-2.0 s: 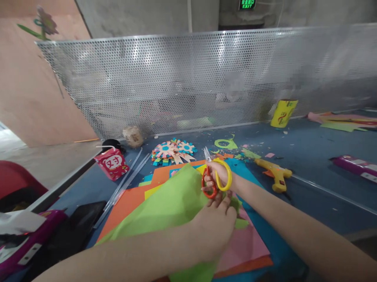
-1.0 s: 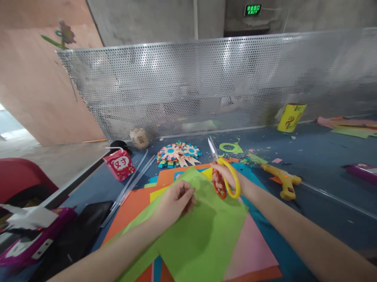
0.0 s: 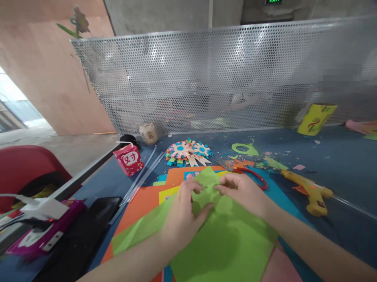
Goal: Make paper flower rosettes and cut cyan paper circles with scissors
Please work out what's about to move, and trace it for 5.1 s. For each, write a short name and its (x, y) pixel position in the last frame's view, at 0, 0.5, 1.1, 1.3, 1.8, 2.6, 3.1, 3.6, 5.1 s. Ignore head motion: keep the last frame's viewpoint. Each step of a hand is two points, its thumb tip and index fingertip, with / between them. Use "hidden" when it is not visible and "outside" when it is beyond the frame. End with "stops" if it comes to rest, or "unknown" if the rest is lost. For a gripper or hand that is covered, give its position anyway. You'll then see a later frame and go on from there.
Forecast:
large green paper sheet: (212, 235) (212, 235) (212, 235) (212, 235) (212, 235) (212, 235) (211, 230) (224, 243) (205, 138)
small green paper circle: hidden (212, 195) (209, 196) (207, 195) (208, 199) (212, 200) (228, 173) hidden (226, 181)
left hand: (208, 203)/(202, 194) (208, 202)/(205, 190) (206, 196)/(206, 199) (208, 191)/(203, 194) (215, 196)/(203, 189) (213, 210)/(206, 197) (194, 193)/(193, 178) (202, 216)/(189, 182) (188, 136)/(183, 130)
right hand: (211, 185)/(220, 192) (209, 194)/(223, 197) (211, 199)/(217, 198) (211, 197)/(215, 197) (211, 194)/(212, 195) (211, 197)/(212, 193) (224, 165)/(224, 161) unknown

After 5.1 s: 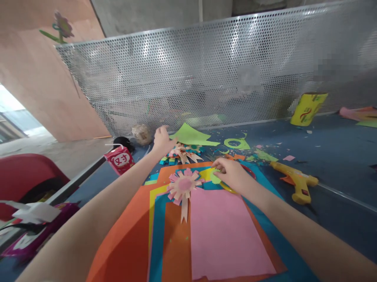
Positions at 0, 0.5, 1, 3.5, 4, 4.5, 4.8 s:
large green paper sheet: (191, 136) (199, 137) stops
small green paper circle: (215, 177) (207, 185) (209, 176) stops
pink paper rosette: (184, 185) (180, 185) hidden (164, 181) stops
pink paper sheet: (227, 233) (227, 233) (227, 233) hidden (286, 250) (243, 239) (243, 232)
orange paper sheet: (178, 247) (178, 247) (178, 247) (253, 211) (260, 184) (196, 228) (194, 219)
left hand: (177, 135)/(173, 130) (177, 188)/(173, 180) unknown
right hand: (208, 170)/(209, 167) (204, 179)/(204, 174) (212, 161)/(212, 158) (204, 178)/(202, 177) (210, 170)/(207, 169) (201, 195)/(201, 190) (214, 158)/(214, 156)

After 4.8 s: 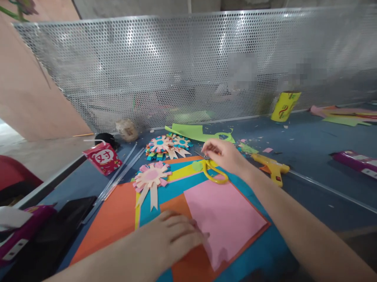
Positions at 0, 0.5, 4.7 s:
orange paper sheet: (180, 210) (180, 210) (174, 180)
left hand: (184, 270)/(210, 241) (207, 237)/(207, 186) (150, 195)/(154, 193)
right hand: (199, 152)/(200, 150) (228, 174)/(230, 171) unknown

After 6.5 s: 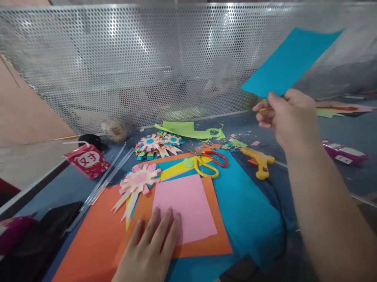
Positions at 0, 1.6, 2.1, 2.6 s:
pink paper sheet: (186, 208) (66, 169) (184, 229) (152, 171)
orange paper sheet: (191, 244) (112, 168) (173, 185) (193, 212)
small cyan paper sheet: (290, 63) (204, 189) stops
left hand: (153, 240)/(178, 219) (77, 191)/(80, 195) (157, 257)/(171, 236) (106, 215)/(135, 178)
right hand: (258, 99)/(255, 105) (208, 191)/(207, 184) (206, 208)/(205, 187) (220, 215)/(221, 192)

